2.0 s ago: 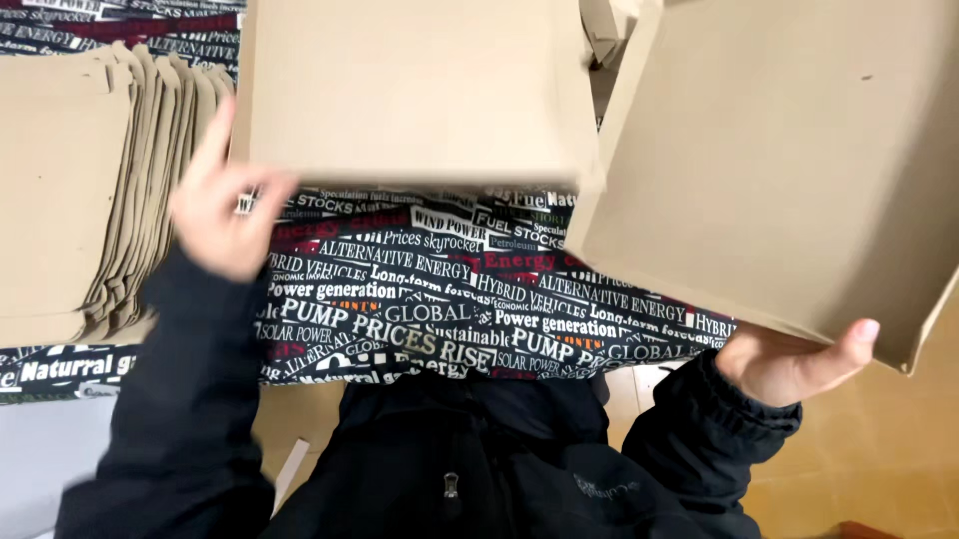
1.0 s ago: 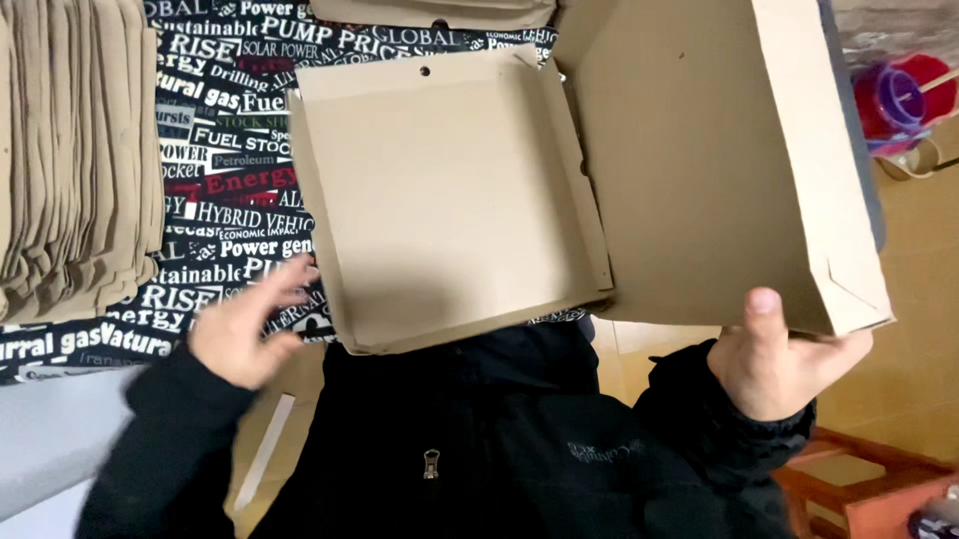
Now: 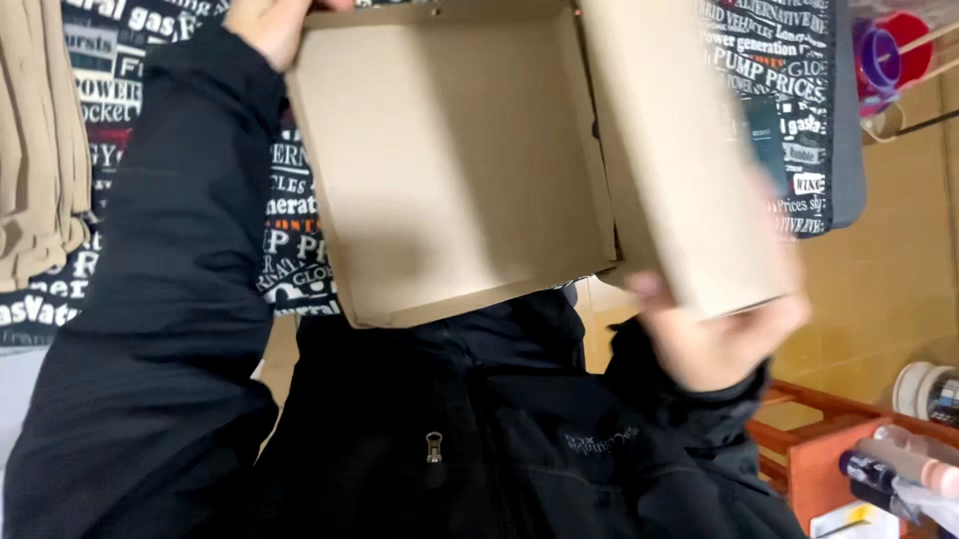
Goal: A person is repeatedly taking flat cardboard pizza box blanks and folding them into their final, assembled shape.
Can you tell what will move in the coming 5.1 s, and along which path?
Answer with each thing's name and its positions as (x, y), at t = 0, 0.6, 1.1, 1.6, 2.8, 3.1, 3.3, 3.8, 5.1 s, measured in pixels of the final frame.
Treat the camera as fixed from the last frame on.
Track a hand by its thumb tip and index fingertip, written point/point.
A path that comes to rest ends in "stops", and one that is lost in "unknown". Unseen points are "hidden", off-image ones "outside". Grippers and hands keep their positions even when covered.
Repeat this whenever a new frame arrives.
brown cardboard pizza box base: (450, 162) (333, 195) hidden hidden hidden hidden hidden hidden hidden
brown cardboard pizza box lid: (682, 142) (478, 138) (471, 136) (464, 143) (458, 141) (463, 143) (459, 143) (461, 124) outside
left hand: (320, 16)/(334, 30) outside (313, 17)/outside outside (417, 318)/(415, 280) (413, 293)/(407, 269) (409, 293)/(405, 264) (413, 278)/(411, 247) outside
right hand: (631, 279)/(769, 251) (389, 284)/(392, 230) (363, 292)/(355, 239) (359, 299)/(337, 256) (615, 248)/(629, 211) (616, 270)/(625, 229) (612, 283)/(623, 234) (601, 260)/(614, 234) outside

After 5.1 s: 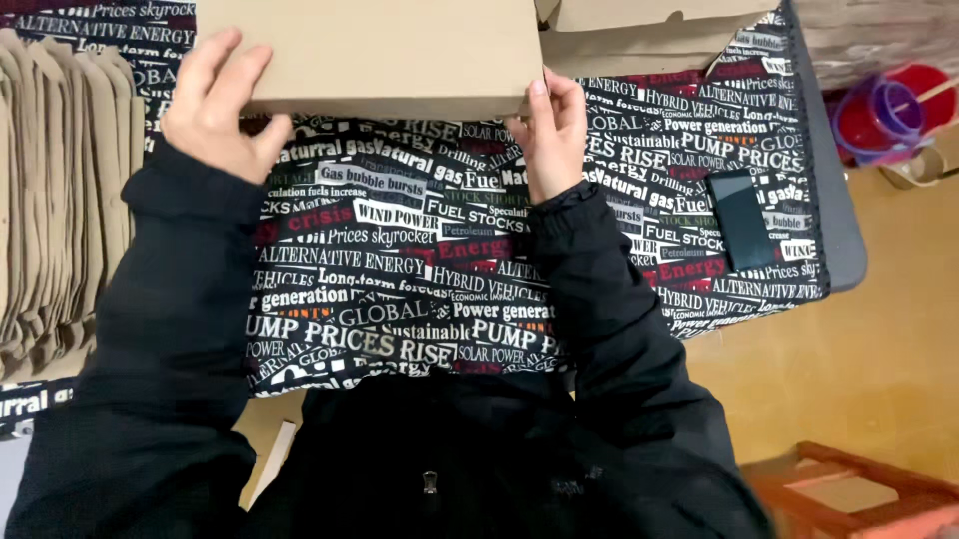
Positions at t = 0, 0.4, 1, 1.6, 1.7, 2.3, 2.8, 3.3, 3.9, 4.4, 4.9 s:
brown cardboard pizza box lid: (375, 45) (414, 20) outside stops
brown cardboard pizza box base: hidden hidden outside outside outside outside (324, 310) (388, 301) (451, 208) (440, 196) (453, 194)
left hand: (276, 104)/(259, 51) (342, 31)/outside (294, 55)/outside (2, 272)/outside outside (103, 349)/(108, 373) (310, 488)/(324, 470) (276, 409)/(284, 407) (377, 353)/(382, 335) (373, 323)/(368, 323) (387, 310)/(382, 309)
right hand: (539, 85)/(539, 85) (537, 152)/(529, 150) (515, 175)/(510, 174) (518, 162)/(520, 165) (520, 162)/(523, 166) (510, 166)/(509, 158) (505, 269)/(478, 243) (534, 331)/(527, 327) (495, 305)/(506, 301) (479, 305)/(484, 301) (475, 305)/(474, 298)

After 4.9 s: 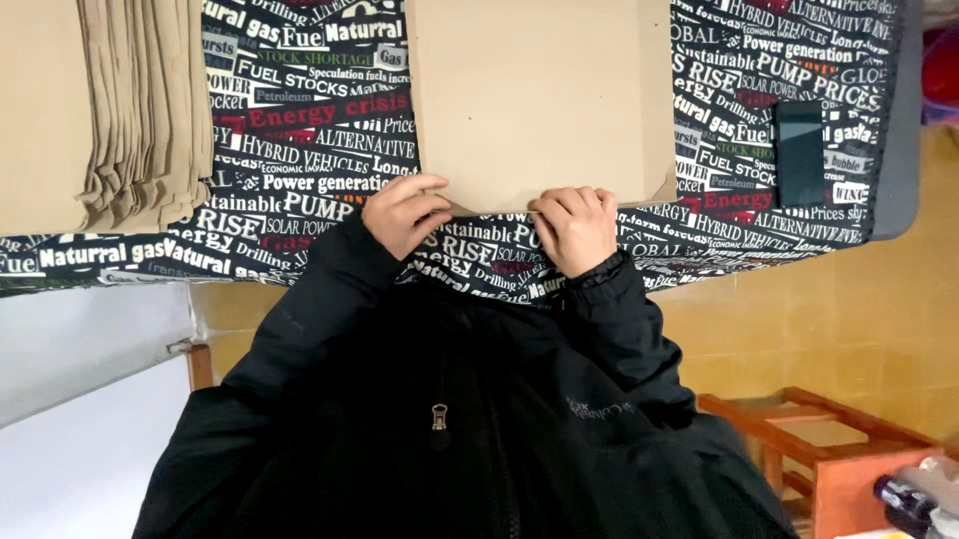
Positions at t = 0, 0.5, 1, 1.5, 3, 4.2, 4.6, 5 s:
brown cardboard pizza box base: (542, 93) (541, 95) (532, 114) (551, 99) (670, 111) stops
brown cardboard pizza box lid: (42, 108) (42, 108) (42, 108) outside (9, 212) outside (68, 204) (199, 184)
left hand: (453, 209)/(447, 207) (449, 215)/(447, 196) (413, 224)/(399, 184) (104, 155)/(66, 151) (275, 271)/(281, 262) (257, 305)/(242, 298) (117, 375)/(113, 366) (168, 361)/(179, 351)
right hand: (533, 214)/(533, 208) (530, 219)/(527, 214) (594, 204)/(616, 180) (657, 190)/(666, 195) (374, 244)/(349, 195) (358, 251)/(357, 241) (507, 126)/(515, 98) (594, 52)/(565, 30)

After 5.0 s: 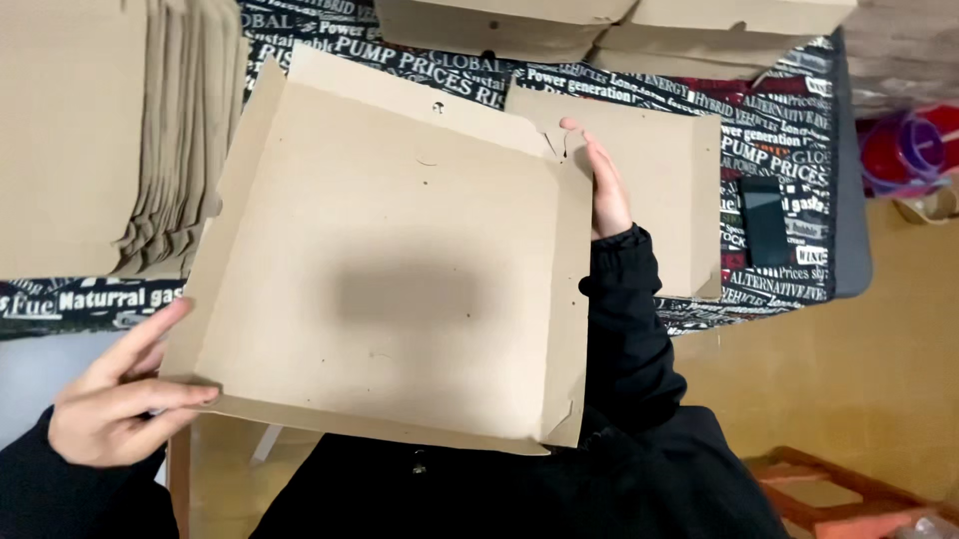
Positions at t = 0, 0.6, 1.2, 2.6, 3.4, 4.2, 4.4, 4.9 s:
brown cardboard pizza box base: (652, 187) (652, 187) (652, 187) (616, 205) (617, 202) hidden hidden hidden
brown cardboard pizza box lid: (393, 255) (446, 249) (519, 245) (900, 257) (901, 255) (578, 194) (585, 195) (595, 199)
left hand: (197, 401)/(210, 392) (235, 378)/(245, 365) (328, 343)/(339, 332) (516, 295)/(513, 272) (504, 283)/(496, 285) (479, 282)/(469, 256) (472, 277)/(453, 219) (505, 301)/(478, 227)
right hand: (587, 140)/(563, 123) (632, 154)/(588, 137) (697, 165)/(659, 156) (940, 362)/outside (850, 325)/(940, 334) (535, 290)/(525, 256) (534, 291)/(523, 260) (575, 276)/(590, 250)

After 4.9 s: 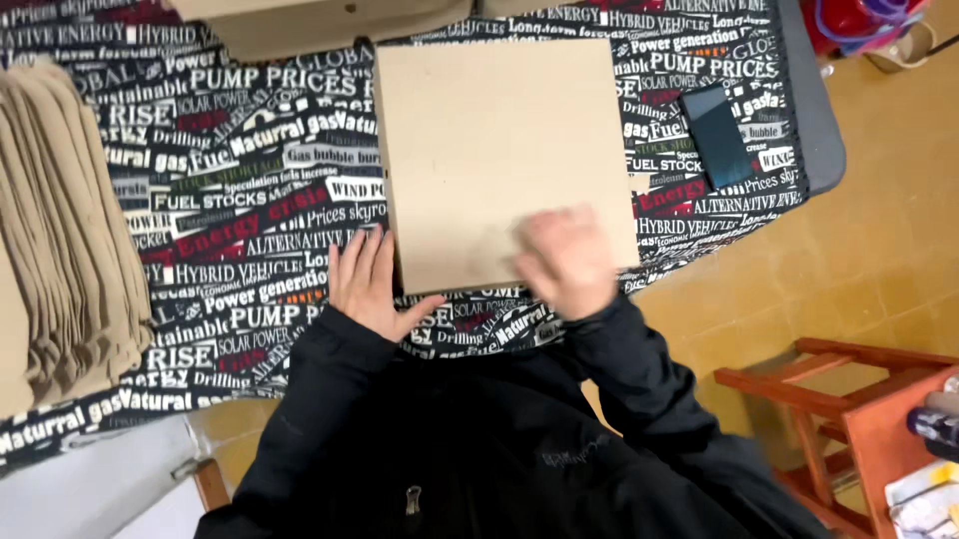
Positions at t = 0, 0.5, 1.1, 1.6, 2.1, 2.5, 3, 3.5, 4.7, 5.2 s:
brown cardboard pizza box lid: (506, 165) (504, 168) (633, 12) outside outside outside stops
brown cardboard pizza box base: hidden outside outside outside outside outside outside outside (133, 361) (369, 255)
left hand: (445, 301)/(391, 232) (425, 265)/(382, 217) (528, 227)/(485, 130) outside outside (460, 61)/outside (37, 326)/outside (25, 347)/(27, 353) (379, 391)/(363, 397) (389, 423)/(369, 394)
right hand: (506, 256)/(514, 224) (622, 257)/(620, 252) (764, 178)/(768, 165) outside (551, 187)/(553, 168) (550, 190)/(549, 172) (558, 181)/(558, 170) (553, 188)/(551, 177) (461, 255)/(457, 213) (486, 316)/(488, 309)

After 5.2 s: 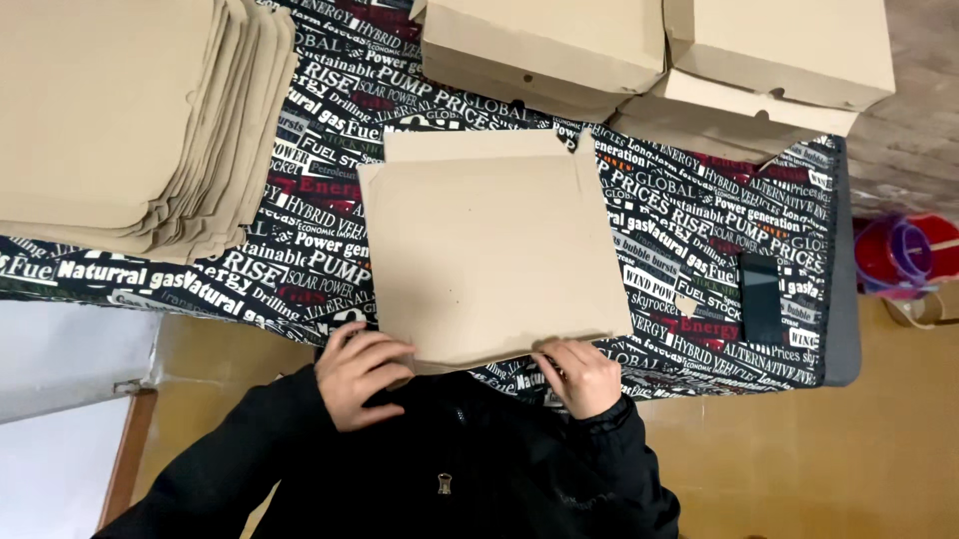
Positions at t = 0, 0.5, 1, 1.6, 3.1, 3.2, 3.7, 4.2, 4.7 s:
brown cardboard pizza box base: (491, 252) (502, 232) (513, 228) (479, 235) (507, 204) (512, 195) (503, 190) stops
left hand: (410, 408)/(405, 374) (418, 352)/(415, 348) (422, 337)/(420, 335) (356, 323)/(357, 323) (387, 302)/(384, 305) (397, 288)/(391, 290) (414, 272)/(401, 268) (167, 203)/(136, 206) (170, 203)/(159, 191)
right hand: (531, 355)/(535, 350) (522, 345)/(526, 342) (509, 342)/(513, 340) (618, 277)/(624, 269) (608, 221)/(621, 207) (610, 208)/(628, 190) (592, 190)/(604, 170) (635, 293)/(643, 266) (599, 293)/(613, 252)

